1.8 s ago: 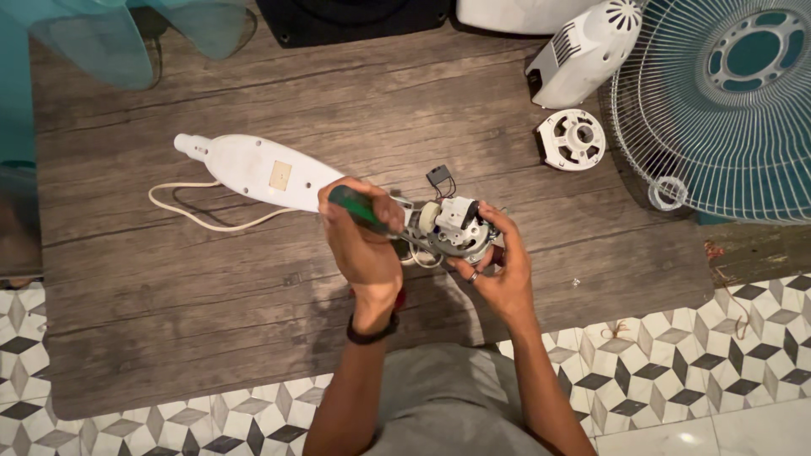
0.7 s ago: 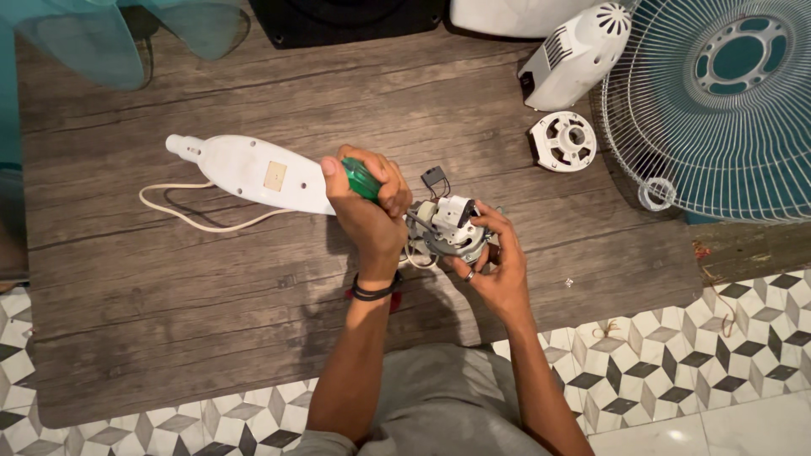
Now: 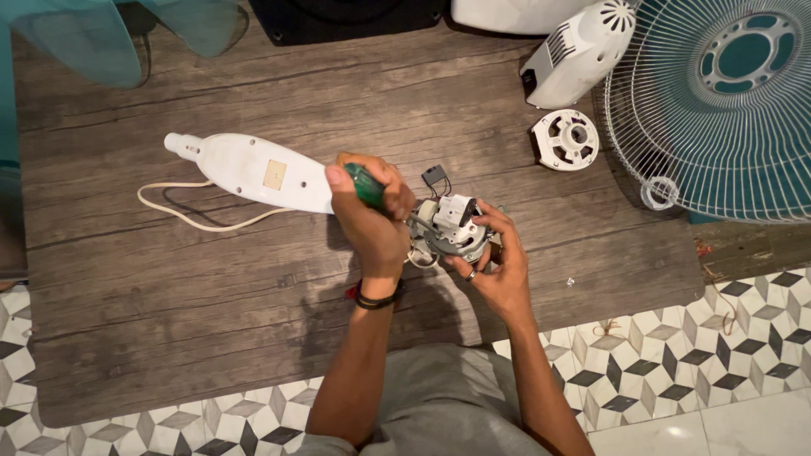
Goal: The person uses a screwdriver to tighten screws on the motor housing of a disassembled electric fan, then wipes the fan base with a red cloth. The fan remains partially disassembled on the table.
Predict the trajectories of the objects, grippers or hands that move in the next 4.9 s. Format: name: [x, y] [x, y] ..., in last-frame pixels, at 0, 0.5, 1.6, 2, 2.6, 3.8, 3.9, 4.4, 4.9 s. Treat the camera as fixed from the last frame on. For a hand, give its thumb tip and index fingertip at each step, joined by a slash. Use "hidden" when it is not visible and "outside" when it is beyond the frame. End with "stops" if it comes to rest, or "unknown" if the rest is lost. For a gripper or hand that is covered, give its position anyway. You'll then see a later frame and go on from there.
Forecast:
green-handled screwdriver: [380, 198] [399, 192] [413, 183] [408, 191] [410, 197] [420, 202] [413, 198] [404, 191] [392, 204]
fan motor with white neck and cord: [322, 190] [323, 194] [334, 195] [333, 193] [334, 195] [333, 196] [332, 195] [324, 193] [333, 203]
left hand: [328, 172]/[379, 178] [356, 169]/[340, 142] [435, 194]/[396, 162] [415, 195]/[382, 158] [423, 200]/[393, 159] [426, 191]/[407, 163] [408, 195]/[397, 174] [409, 187]/[383, 154] [400, 178]/[405, 188]
right hand: [448, 258]/[476, 219] [451, 261]/[478, 221] [450, 259]/[477, 219] [450, 257]/[478, 218] [450, 258]/[476, 219] [452, 259]/[478, 219] [450, 259]/[478, 219] [450, 257]/[477, 218] [434, 270]/[483, 213]

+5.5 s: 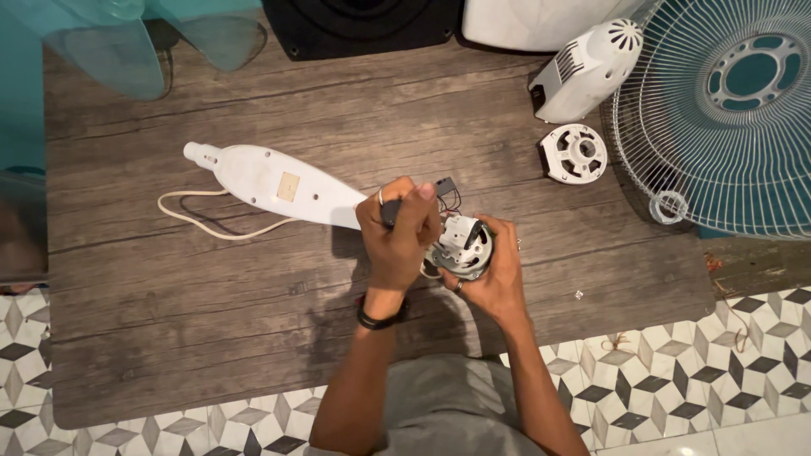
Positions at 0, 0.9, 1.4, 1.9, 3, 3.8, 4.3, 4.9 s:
green-handled screwdriver: [398, 215] [360, 211] [423, 265] [428, 266] [420, 263] [395, 274] [395, 285] [404, 275]
fan motor with white neck and cord: [345, 208] [317, 201] [349, 208] [352, 210] [353, 210] [353, 218] [353, 229] [354, 227]
left hand: [426, 185]/[412, 227] [395, 190]/[380, 224] [463, 278]/[473, 244] [472, 254]/[424, 206] [448, 242]/[443, 230] [429, 263]/[425, 253] [423, 291]/[422, 284] [429, 287]/[424, 278]
right hand: [440, 268]/[481, 215] [441, 271]/[477, 216] [445, 276]/[481, 213] [516, 243]/[516, 235] [458, 236]/[461, 228] [442, 286]/[470, 245] [434, 326]/[452, 284] [440, 318]/[451, 276]

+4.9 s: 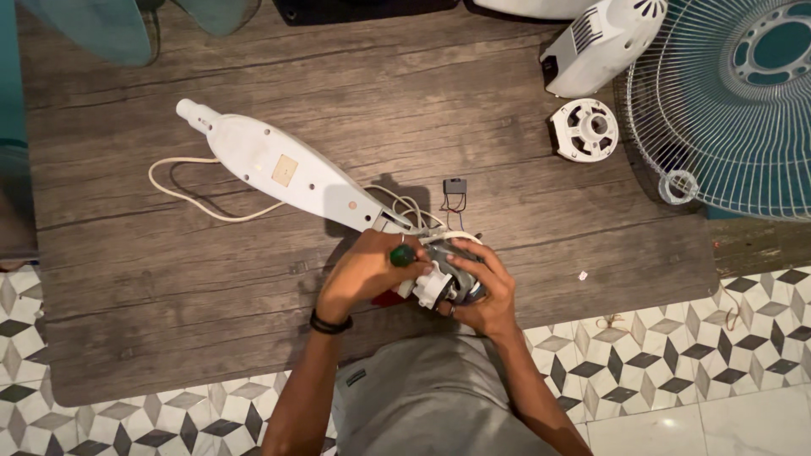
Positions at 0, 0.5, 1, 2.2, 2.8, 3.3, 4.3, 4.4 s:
green-handled screwdriver: [403, 257] [409, 235] [419, 211] [356, 232] [362, 258] [363, 256] [397, 222] [402, 223]
fan motor with white neck and cord: [351, 206] [349, 202] [353, 192] stops
left hand: [429, 270]/[423, 261] [436, 257]/[425, 249] [447, 232]/[441, 227] [318, 207]/[360, 240] [325, 240]/[359, 271] [318, 241]/[360, 273] [377, 226]/[375, 204] [370, 230]/[357, 222]
right hand: [439, 301]/[451, 258] [444, 288]/[454, 247] [446, 269]/[462, 221] [448, 268]/[450, 219] [456, 281]/[445, 231] [457, 282]/[444, 232] [449, 274]/[445, 226] [455, 274]/[445, 226]

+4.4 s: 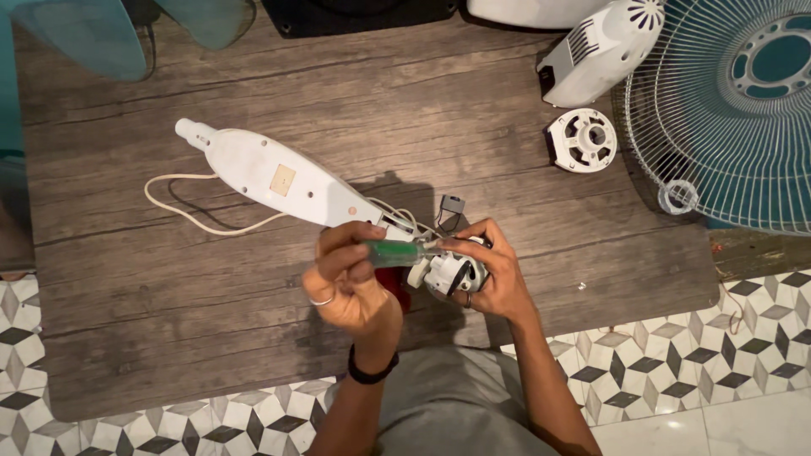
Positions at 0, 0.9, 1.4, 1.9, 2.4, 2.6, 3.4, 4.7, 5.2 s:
green-handled screwdriver: [398, 253] [401, 254] [399, 239] [405, 237] [400, 221] [412, 217] [436, 185] [436, 179] [405, 185]
fan motor with white neck and cord: [350, 209] [350, 211] [350, 209] [350, 208] [334, 197] [338, 202] [333, 195] [347, 199] [349, 200]
left hand: [365, 263]/[352, 252] [391, 267]/[347, 261] [392, 249]/[363, 233] [418, 243]/[387, 226] [418, 226]/[380, 207] [418, 226]/[392, 201] [451, 182]/[421, 161] [429, 168]/[433, 140] [421, 148]/[425, 197]
right hand: [455, 291]/[444, 244] [446, 292]/[446, 243] [445, 289]/[447, 240] [445, 288]/[446, 240] [446, 288]/[446, 238] [446, 280]/[452, 230] [449, 259]/[459, 214] [448, 257]/[459, 213] [449, 262]/[452, 216]

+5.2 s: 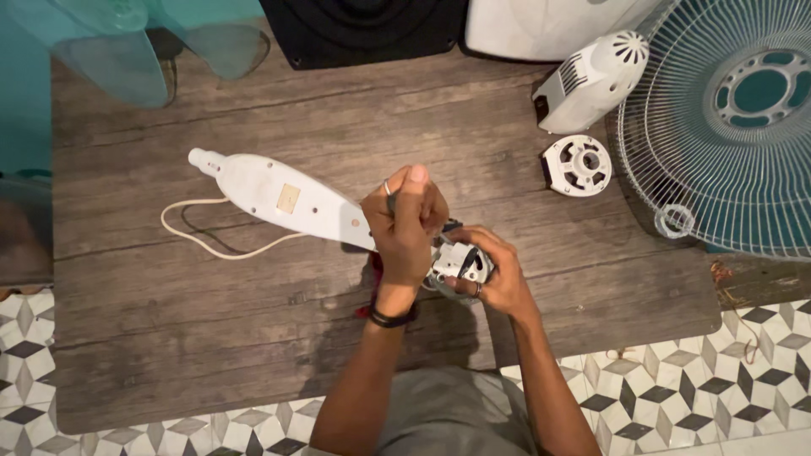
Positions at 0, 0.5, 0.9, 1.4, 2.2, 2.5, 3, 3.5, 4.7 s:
green-handled screwdriver: [400, 206] [403, 194] [398, 196] [373, 199] [361, 275] [385, 286] [363, 315] [368, 307] [322, 294]
fan motor with white neck and cord: [352, 223] [351, 211] [353, 206] [341, 197] [362, 216] [365, 208] [364, 205] [360, 207] [360, 192]
left hand: [415, 173]/[419, 218] [431, 177]/[416, 213] [427, 193]/[412, 222] [382, 189]/[377, 221] [384, 252]/[383, 271] [408, 268]/[396, 270] [436, 270]/[393, 233] [449, 264]/[381, 224] [359, 263]/[355, 228]
right hand: [447, 283]/[450, 239] [450, 277]/[450, 234] [447, 275]/[450, 231] [454, 275]/[449, 231] [458, 246]/[466, 214] [488, 209]/[478, 195] [460, 234]/[488, 191] [459, 225]/[486, 183] [465, 225]/[505, 192]

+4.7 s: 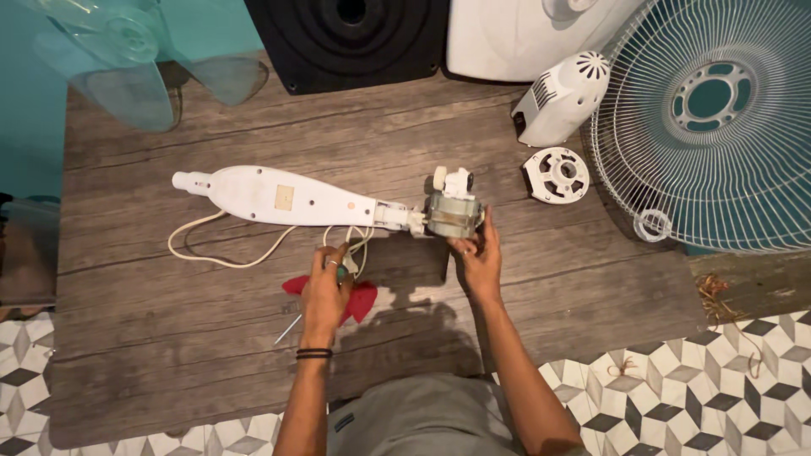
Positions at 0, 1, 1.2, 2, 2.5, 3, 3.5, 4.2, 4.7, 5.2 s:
green-handled screwdriver: [312, 304] [368, 301] [369, 302] [364, 309] [281, 326] [283, 333] stops
round white motor end cover: [558, 175] [558, 178] [559, 178] [510, 243] [413, 277] [411, 275] [410, 277] [410, 277] [413, 279] [413, 286]
red cloth: [351, 296] [351, 296] [351, 296] [351, 296] [351, 296] [331, 281] [362, 290] [379, 291] [378, 273] [375, 291]
left hand: [349, 278]/[345, 244] [421, 301]/[423, 274] [422, 300]/[424, 275] [417, 306]/[427, 282] [316, 291]/[297, 275] [367, 302]/[348, 278] [382, 300]/[375, 278] [388, 300]/[381, 286] [386, 264]/[380, 262] [386, 283]/[379, 280]
right hand: [452, 240]/[489, 209] [525, 191]/[564, 190] [529, 192]/[553, 188] [481, 273]/[497, 263] [420, 318]/[422, 294] [418, 317]/[418, 293] [415, 319]/[418, 295] [416, 320]/[419, 296] [418, 322]/[421, 299] [415, 320]/[428, 282]

